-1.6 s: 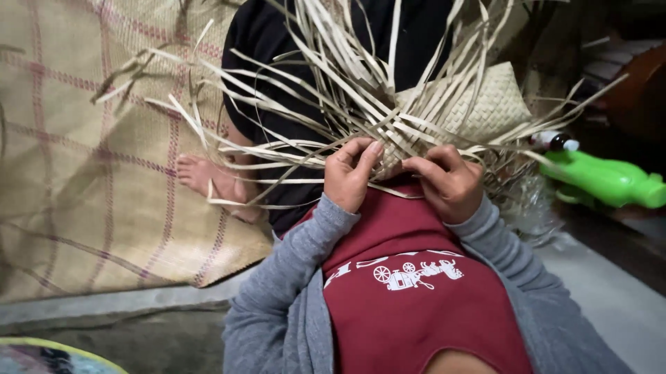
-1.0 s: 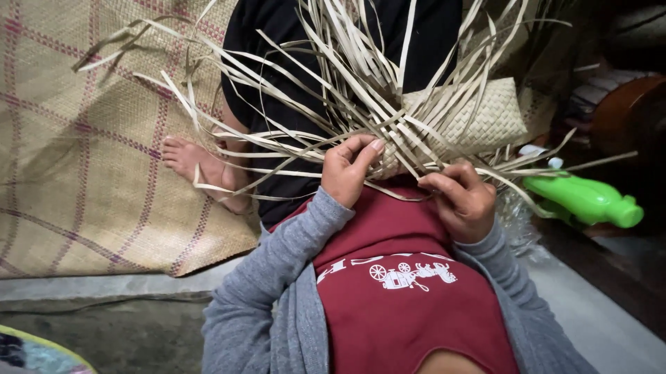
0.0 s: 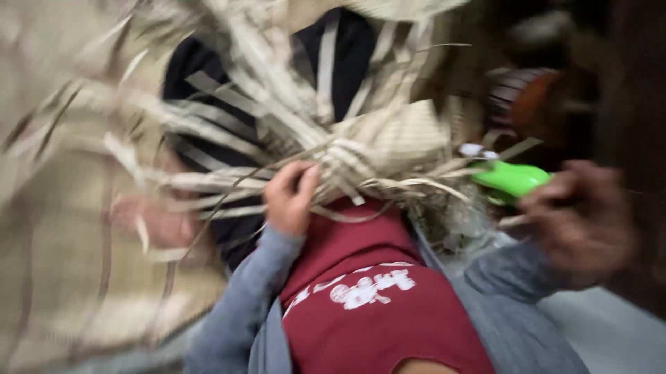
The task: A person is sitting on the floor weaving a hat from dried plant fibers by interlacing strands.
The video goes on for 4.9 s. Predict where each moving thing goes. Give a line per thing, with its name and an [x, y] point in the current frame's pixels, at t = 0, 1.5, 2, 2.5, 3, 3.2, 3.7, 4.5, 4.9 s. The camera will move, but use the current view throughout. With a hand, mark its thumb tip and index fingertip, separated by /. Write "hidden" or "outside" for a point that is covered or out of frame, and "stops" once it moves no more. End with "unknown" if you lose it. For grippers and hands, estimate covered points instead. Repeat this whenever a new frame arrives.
partly woven fiber hat: [369, 154] [358, 137] [380, 147] [347, 153] [360, 145] [365, 143] [356, 138] [345, 128] [338, 135]
short flat pale stick: [514, 221] [553, 59] [571, 111] stops
left hand: [316, 172]/[318, 167] [296, 157]/[300, 155] [323, 164]/[324, 159] [316, 169]/[316, 163] [341, 167]/[337, 162] [352, 179]/[350, 175] [320, 169]/[316, 168] [321, 170]/[316, 168] [284, 170]/[278, 161]
right hand: [552, 220]/[578, 186] [538, 79]/[550, 63] [611, 78]/[632, 54] [347, 158]/[337, 152] [346, 177]/[348, 167] [362, 185]/[367, 186] [335, 187]/[332, 185] [314, 163]/[309, 154] [317, 176]/[312, 168]

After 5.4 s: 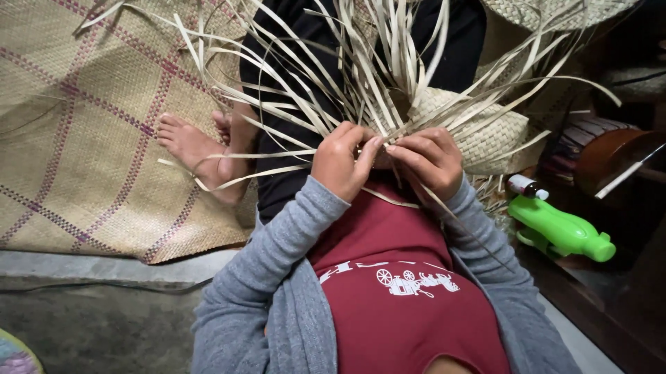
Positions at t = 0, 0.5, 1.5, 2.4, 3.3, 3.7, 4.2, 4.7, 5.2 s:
partly woven fiber hat: [437, 123] [436, 119] [411, 104] [425, 118] [419, 116] [417, 115] [417, 114] [418, 116] [432, 121]
left hand: [380, 141]/[375, 143] [379, 145]/[380, 140] [378, 143]/[381, 138] [382, 143]/[385, 140] [382, 143]/[388, 134] stops
right hand: [395, 159]/[389, 148] [396, 148]/[393, 142] [399, 114]/[382, 129] [406, 145]/[405, 137] [397, 138]/[409, 137] [401, 137]/[406, 136] [400, 132]/[403, 130] [398, 127]/[401, 126] [402, 146]/[408, 147]

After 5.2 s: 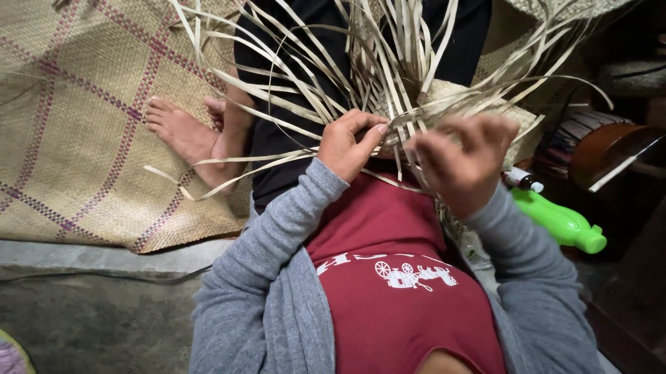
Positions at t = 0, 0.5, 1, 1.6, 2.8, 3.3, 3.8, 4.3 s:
partly woven fiber hat: [437, 112] [446, 121] [443, 110] [441, 112] [435, 107] [437, 123] [445, 127] [436, 113]
left hand: [383, 129]/[387, 124] [385, 131]/[388, 125] [389, 136]/[394, 131] [387, 137]/[393, 128] [391, 137]/[392, 130] [386, 136]/[383, 136] [383, 136]/[381, 138] [389, 138]/[388, 134]
right hand: [407, 136]/[413, 137] [388, 160]/[407, 159] [407, 128]/[403, 123] [409, 135]/[407, 129] [405, 129]/[416, 129] [467, 98]/[478, 109] [611, 67]/[617, 73] [413, 122]/[417, 118]

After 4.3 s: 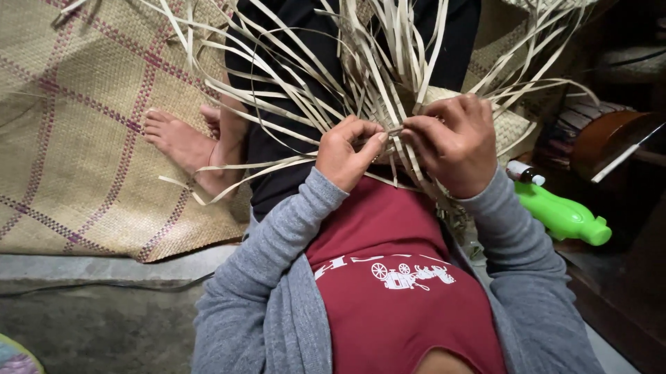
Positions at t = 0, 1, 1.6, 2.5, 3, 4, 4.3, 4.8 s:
left hand: [382, 139]/[382, 135] [384, 122]/[388, 122] [383, 134]/[383, 134] [384, 146]/[383, 143] stops
right hand: [403, 123]/[407, 119] [394, 128]/[402, 127] [403, 132]/[407, 129] [400, 143]/[400, 137] [403, 137]/[404, 134] [408, 124]/[397, 132] [404, 126]/[401, 138] [402, 139]/[407, 139]

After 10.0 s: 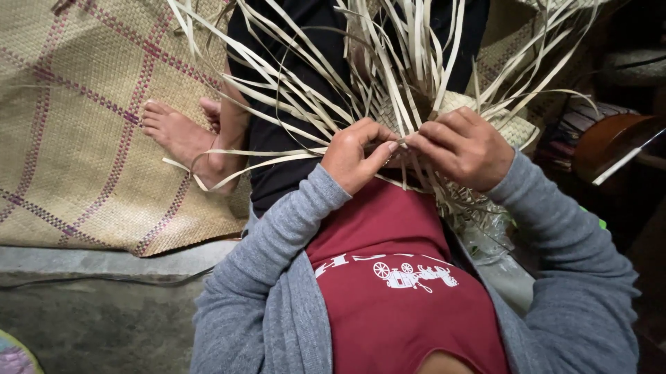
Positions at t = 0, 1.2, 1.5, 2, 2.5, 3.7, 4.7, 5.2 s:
partly woven fiber hat: [435, 112] [445, 113] [442, 116] [447, 119] [446, 120] [439, 115] stops
right hand: [416, 142]/[416, 133] [415, 147]/[412, 139] [414, 148]/[413, 137] [413, 141]/[415, 130] [415, 138]/[421, 135] [407, 138]/[419, 139] [413, 136]/[409, 131] [400, 139]/[405, 136]

